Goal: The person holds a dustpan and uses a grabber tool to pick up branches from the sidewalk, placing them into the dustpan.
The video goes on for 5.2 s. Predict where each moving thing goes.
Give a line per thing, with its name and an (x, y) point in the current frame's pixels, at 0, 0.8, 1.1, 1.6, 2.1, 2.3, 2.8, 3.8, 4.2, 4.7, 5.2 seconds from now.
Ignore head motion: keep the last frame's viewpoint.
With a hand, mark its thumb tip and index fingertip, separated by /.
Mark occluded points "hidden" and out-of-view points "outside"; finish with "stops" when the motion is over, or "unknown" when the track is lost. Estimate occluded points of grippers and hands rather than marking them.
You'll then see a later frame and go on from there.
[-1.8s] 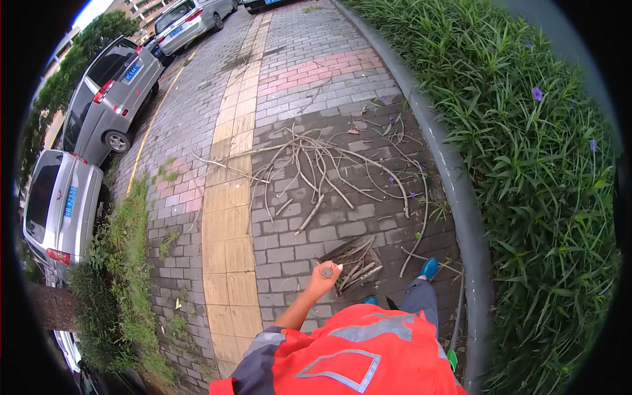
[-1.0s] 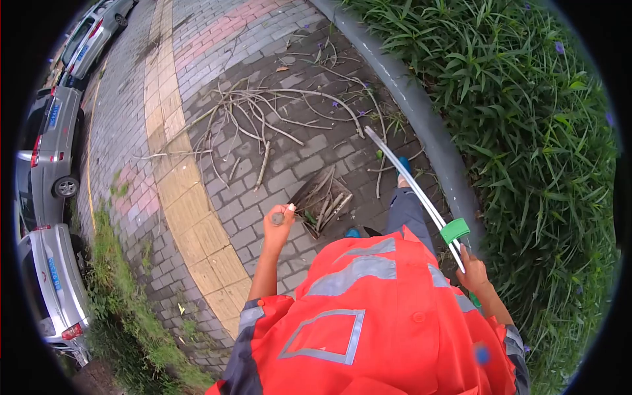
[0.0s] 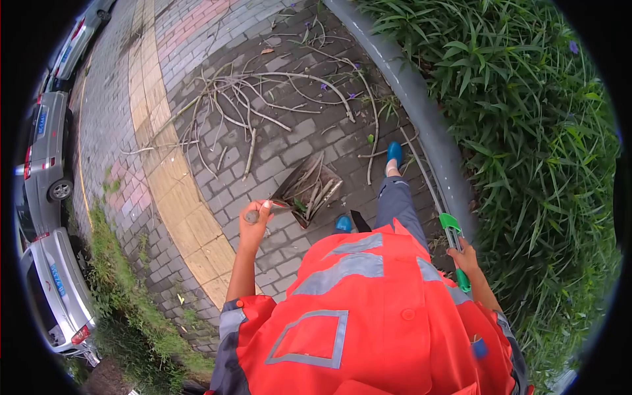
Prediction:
long-handled metal dustpan: (307, 191) (307, 191) (310, 191) (308, 190) (307, 194) (308, 196) (300, 198) (278, 205) stops
metal grabber tool with green handle: (440, 205) (437, 186) (442, 180) (452, 165) (443, 174) (410, 163) (377, 145) (375, 157) (338, 126) (326, 69) (326, 68)
large curved branch with many offshoots: (249, 78) (249, 78) (249, 78) (249, 78) (249, 78) (249, 78) (249, 78) (249, 78) (249, 78) (249, 78) (204, 53)
left hand: (267, 203)/(267, 214) (263, 227)/(263, 229) (269, 247)/(269, 249) (259, 223)/(258, 229) (267, 237)/(269, 240) (271, 255)/(273, 255) (291, 280)/(291, 278) (302, 286)/(301, 287) (321, 376)/(319, 374) (323, 327)/(314, 316) (247, 280)/(224, 277)
right hand: (451, 251)/(461, 238) (440, 221)/(448, 209) (453, 220)/(463, 209) (461, 203)/(466, 200) (461, 215)/(465, 204) (454, 212)/(457, 195) (430, 177)/(428, 161) (425, 193)/(429, 175) (390, 145)/(395, 128) (367, 74)/(368, 62) (358, 76)/(358, 89)

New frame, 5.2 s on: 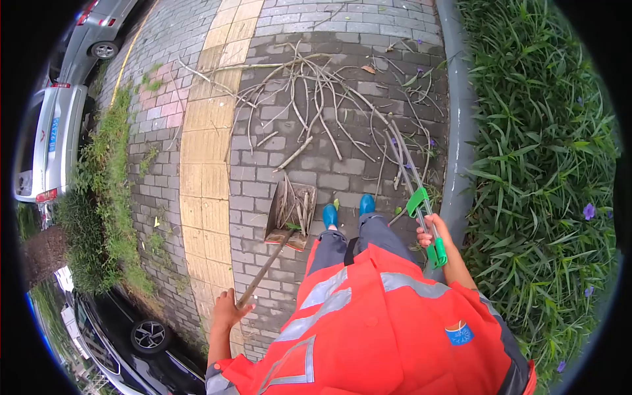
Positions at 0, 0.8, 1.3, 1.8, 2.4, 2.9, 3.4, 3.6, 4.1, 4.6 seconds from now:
long-handled metal dustpan: (291, 213) (291, 213) (291, 211) (291, 213) (300, 199) stops
metal grabber tool with green handle: (412, 184) (415, 181) (455, 179) (436, 190) (448, 188) (430, 169) (416, 182) (394, 196) (346, 237) (376, 207)
large curved branch with many offshoots: (322, 71) (331, 66) (355, 64) (332, 57) stops
thin bent twig: (329, 134) (329, 134) (329, 134) (329, 134) (329, 134) (329, 134) (329, 134) (325, 136) (287, 208) (282, 209)
left hand: (253, 308)/(233, 292) (244, 288)/(242, 293) (244, 280)/(244, 290) (257, 282)/(254, 287) (281, 263)/(280, 270) (257, 241)/(260, 250) (263, 269)/(266, 276) (264, 269)/(267, 277) (267, 283)/(268, 290) (267, 301)/(269, 305)
right hand: (428, 216)/(420, 221) (405, 229)/(407, 225) (444, 208)/(445, 210) (430, 243)/(431, 236) (450, 230)/(453, 226) (445, 213)/(454, 204) (440, 235)/(444, 219) (434, 246)/(434, 228) (386, 264)/(382, 255) (394, 242)/(404, 230)

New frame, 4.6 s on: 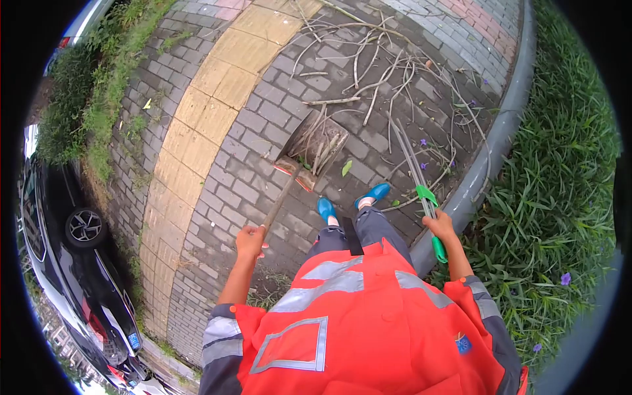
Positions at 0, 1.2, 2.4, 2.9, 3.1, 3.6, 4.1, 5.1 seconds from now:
long-handled metal dustpan: (312, 148) (317, 140) (312, 144) (303, 155) (299, 161) (303, 160) (299, 164) (304, 181)
metal grabber tool with green handle: (420, 182) (416, 181) (402, 185) (404, 198) (384, 212) (389, 196) (391, 184) (430, 218)
long thin forked twig: (390, 118) (338, 119) (332, 119) (325, 128) (321, 133) (326, 130) (326, 130) (317, 133)
left hand: (264, 227)/(261, 234) (278, 205)/(272, 213) (266, 228)/(266, 234) (264, 240)/(263, 246) (265, 240)/(264, 246) (264, 250)/(263, 254) (253, 272)/(252, 275) (261, 229)/(253, 237)
right hand: (425, 220)/(432, 215) (437, 234)/(441, 222) (425, 244)/(430, 224) (442, 267)/(449, 239) (425, 274)/(430, 248) (410, 247)/(416, 232) (409, 225)/(407, 221) (435, 266)/(445, 252)

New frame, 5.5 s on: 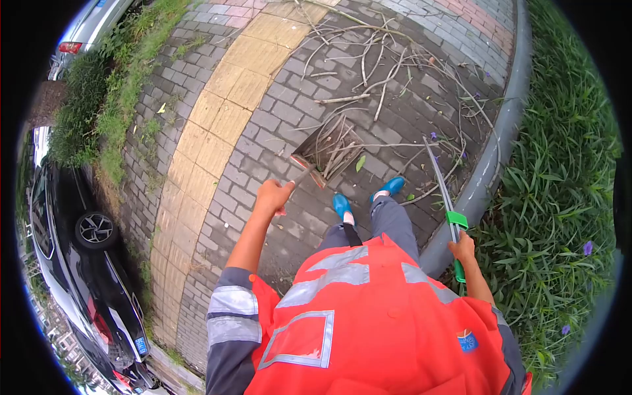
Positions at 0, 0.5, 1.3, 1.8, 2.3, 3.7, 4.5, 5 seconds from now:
long-handled metal dustpan: (328, 151) (334, 142) (333, 126) (325, 140) (325, 140) (322, 153) (308, 159) (305, 162)
metal grabber tool with green handle: (448, 202) (447, 203) (421, 152) (383, 185) (405, 180) (406, 183) (387, 157) (375, 177)
long thin forked twig: (331, 124) (331, 124) (331, 124) (331, 124) (337, 121) (333, 123) (309, 126) (298, 134)
left hand: (293, 184)/(283, 194) (299, 175)/(287, 186) (305, 167)/(291, 175) (300, 176)/(288, 184) (304, 166)/(292, 176) (274, 211)/(267, 221) (272, 243)/(269, 249) (270, 255)/(269, 259)
right hand: (451, 244)/(461, 235) (447, 244)/(458, 241) (448, 202)/(454, 189) (432, 217)/(432, 205) (439, 230)/(439, 235) (434, 227)/(444, 215) (425, 188)/(429, 171) (429, 220)/(433, 215)

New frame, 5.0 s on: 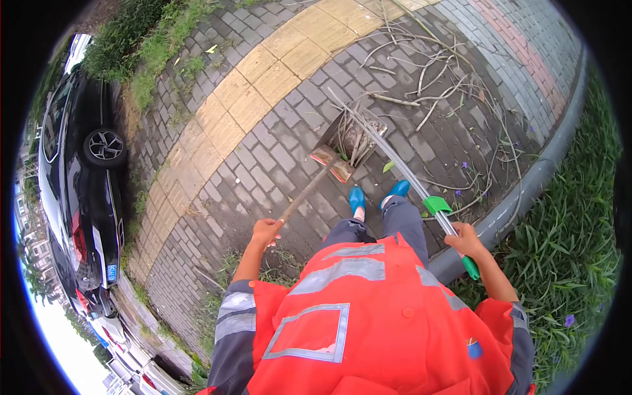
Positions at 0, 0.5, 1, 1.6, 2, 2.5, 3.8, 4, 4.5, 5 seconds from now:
long-handled metal dustpan: (348, 143) (350, 141) (351, 142) (330, 159) (293, 190) (284, 195) (278, 194) (279, 194) (286, 193) (286, 192)
metal grabber tool with green handle: (413, 181) (422, 189) (414, 224) (430, 183) (386, 161) (376, 169) (364, 183) (367, 190) (369, 207) (356, 200)
long thin forked twig: (346, 116) (352, 114) (348, 117) (334, 125) (290, 164) stops
left hand: (282, 222)/(279, 226) (285, 220)/(281, 225) (284, 221)/(281, 227) (279, 244)/(275, 249) (262, 258)/(258, 264) (242, 243)/(246, 249) (240, 237)/(244, 247) (239, 235)/(242, 245) (247, 249)/(247, 255) (243, 257)/(244, 262)
right hand: (449, 239)/(453, 236) (438, 244)/(439, 247) (443, 273)/(442, 274) (441, 227)/(442, 231) (396, 199)/(410, 196) (422, 205)/(423, 189) (407, 215)/(412, 197) (406, 224)/(413, 209) (387, 234)/(391, 239) (376, 222)/(381, 226)

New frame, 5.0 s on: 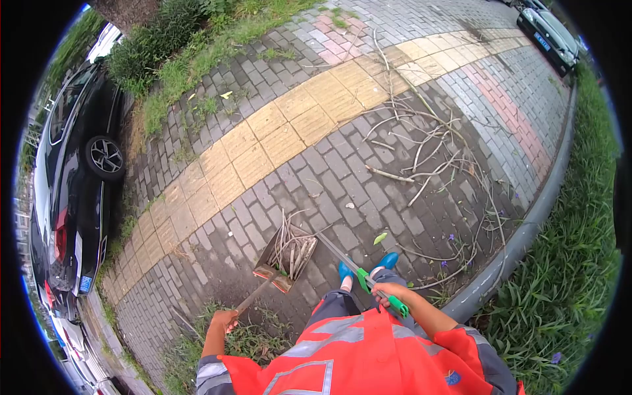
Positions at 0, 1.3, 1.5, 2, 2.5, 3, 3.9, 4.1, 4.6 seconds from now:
long-handled metal dustpan: (286, 256) (284, 259) (286, 256) (289, 255) (301, 210) (329, 107) (326, 59) (318, 50) (304, 45)
metal grabber tool with green handle: (355, 271) (361, 231) (362, 243) (381, 253) (412, 203) (427, 145) (383, 97) (379, 87) (357, 78)
left hand: (237, 311)/(237, 316) (243, 303)/(242, 310) (243, 304)/(244, 310) (247, 309)/(243, 311) (240, 283)/(238, 287) (261, 150)/(256, 154) (273, 76)/(270, 76) (269, 66)/(266, 66) (268, 60)/(264, 60)
right hand: (373, 291)/(376, 295) (389, 263)/(393, 250) (395, 279)/(401, 269) (402, 296)/(411, 292) (422, 239)/(435, 231) (448, 172)/(453, 164) (412, 122)/(416, 123) (389, 106)/(398, 108) (368, 92)/(376, 96)

